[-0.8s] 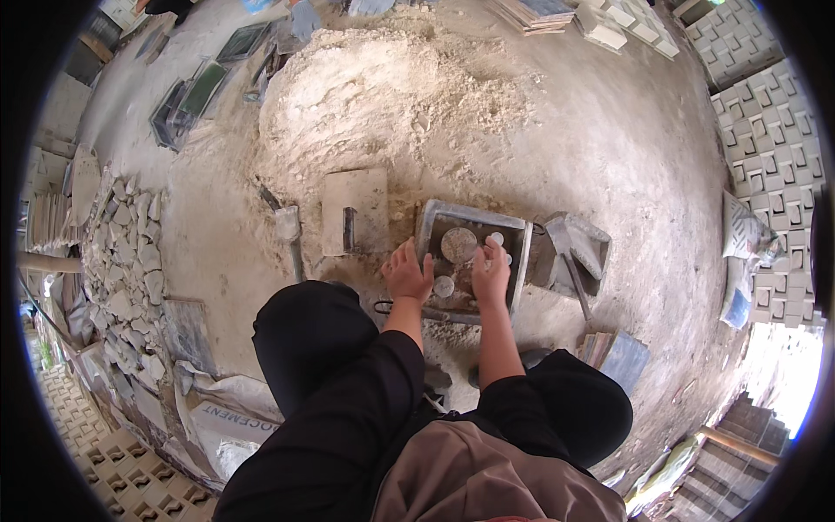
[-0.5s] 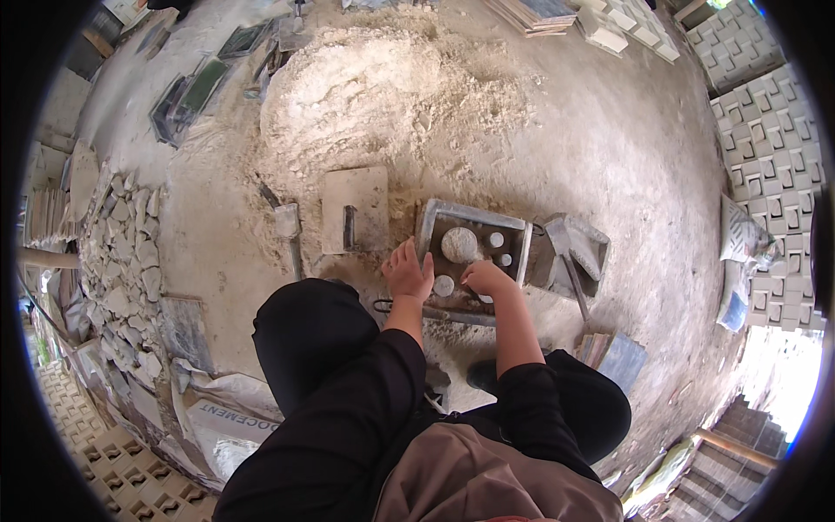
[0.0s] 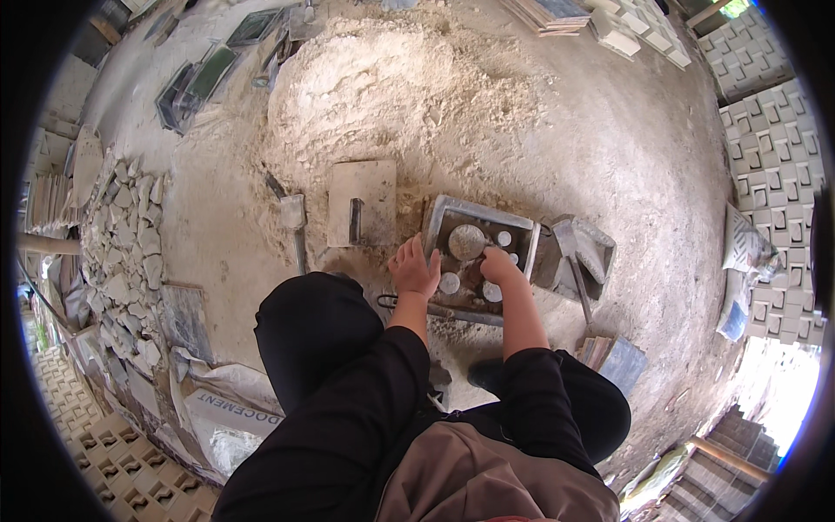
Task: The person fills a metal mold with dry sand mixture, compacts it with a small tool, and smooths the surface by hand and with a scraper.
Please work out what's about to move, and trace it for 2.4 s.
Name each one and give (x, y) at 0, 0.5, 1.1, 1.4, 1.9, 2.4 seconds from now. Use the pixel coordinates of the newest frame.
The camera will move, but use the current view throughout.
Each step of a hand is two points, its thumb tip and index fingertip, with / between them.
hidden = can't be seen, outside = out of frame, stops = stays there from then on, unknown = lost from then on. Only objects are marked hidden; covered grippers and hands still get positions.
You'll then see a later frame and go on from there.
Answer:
right hand: (485, 261)/(482, 256) (495, 254)/(484, 238) (496, 259)/(493, 257) (498, 252)/(499, 250) (503, 251)/(508, 249) (574, 273)/(586, 268)

